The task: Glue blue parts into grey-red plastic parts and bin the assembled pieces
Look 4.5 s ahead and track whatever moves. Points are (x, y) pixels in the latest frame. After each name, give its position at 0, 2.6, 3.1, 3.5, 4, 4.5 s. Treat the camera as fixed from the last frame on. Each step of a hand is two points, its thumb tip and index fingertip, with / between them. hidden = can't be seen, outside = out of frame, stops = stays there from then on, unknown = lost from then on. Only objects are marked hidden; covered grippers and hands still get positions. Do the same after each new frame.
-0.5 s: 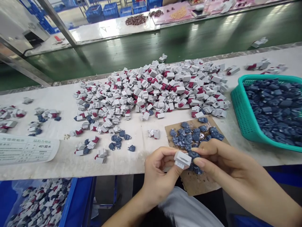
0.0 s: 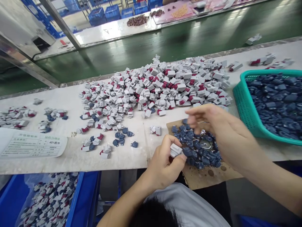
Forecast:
grey-red plastic part: hidden (120, 77) (176, 150) (173, 152) (181, 152) (187, 158)
small blue plastic part: hidden (265, 139) (220, 145) (215, 146) (206, 148) (196, 156)
left hand: (190, 154)/(180, 151) (124, 76)/(119, 79) (177, 147)/(177, 147) (177, 150)/(173, 147) (192, 157)/(180, 151) (201, 168)/(186, 155)
right hand: (202, 106)/(183, 118) (262, 139)/(246, 137) (226, 148)/(212, 140) unknown

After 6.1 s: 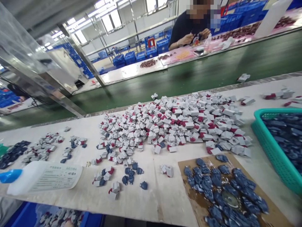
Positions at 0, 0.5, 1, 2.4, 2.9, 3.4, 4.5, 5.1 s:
grey-red plastic part: hidden (148, 97) (140, 92) (200, 220) (190, 203) (194, 210) (203, 221) hidden
small blue plastic part: hidden hidden outside outside (229, 199) hidden outside hidden

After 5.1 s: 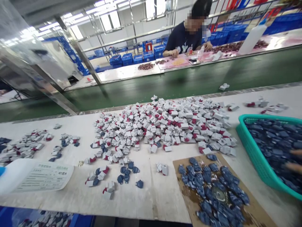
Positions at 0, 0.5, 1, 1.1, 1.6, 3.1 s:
grey-red plastic part: hidden hidden (144, 97) (143, 87) (147, 144) (180, 198)
small blue plastic part: hidden hidden hidden (298, 161) hidden (222, 199)

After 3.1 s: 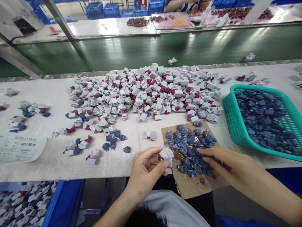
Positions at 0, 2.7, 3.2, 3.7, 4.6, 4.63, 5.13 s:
grey-red plastic part: hidden (132, 61) (134, 53) (151, 133) (167, 148) (169, 149) (184, 162)
small blue plastic part: hidden hidden (226, 145) (217, 147) (203, 150) (205, 150) (203, 161)
left hand: (177, 162)/(168, 152) (137, 62)/(133, 61) (139, 61)/(133, 56) (160, 138)/(153, 132) (176, 152)/(164, 146) (180, 154)/(167, 148) (209, 184)/(180, 160)

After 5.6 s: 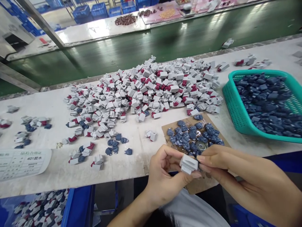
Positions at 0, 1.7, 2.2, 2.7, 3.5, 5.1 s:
grey-red plastic part: hidden hidden (117, 66) (118, 51) (179, 161) (48, 217)
small blue plastic part: hidden hidden hidden (277, 116) (200, 147) (64, 199)
left hand: (216, 186)/(183, 162) (73, 115)/(62, 94) (122, 64)/(117, 63) (118, 55)/(112, 48) (190, 166)/(178, 153) (93, 197)/(83, 200)

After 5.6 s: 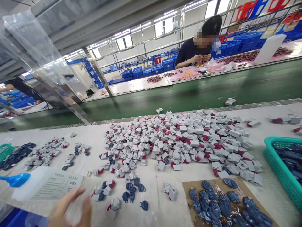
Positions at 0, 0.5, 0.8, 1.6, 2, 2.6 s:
grey-red plastic part: hidden (156, 109) (158, 104) outside outside outside

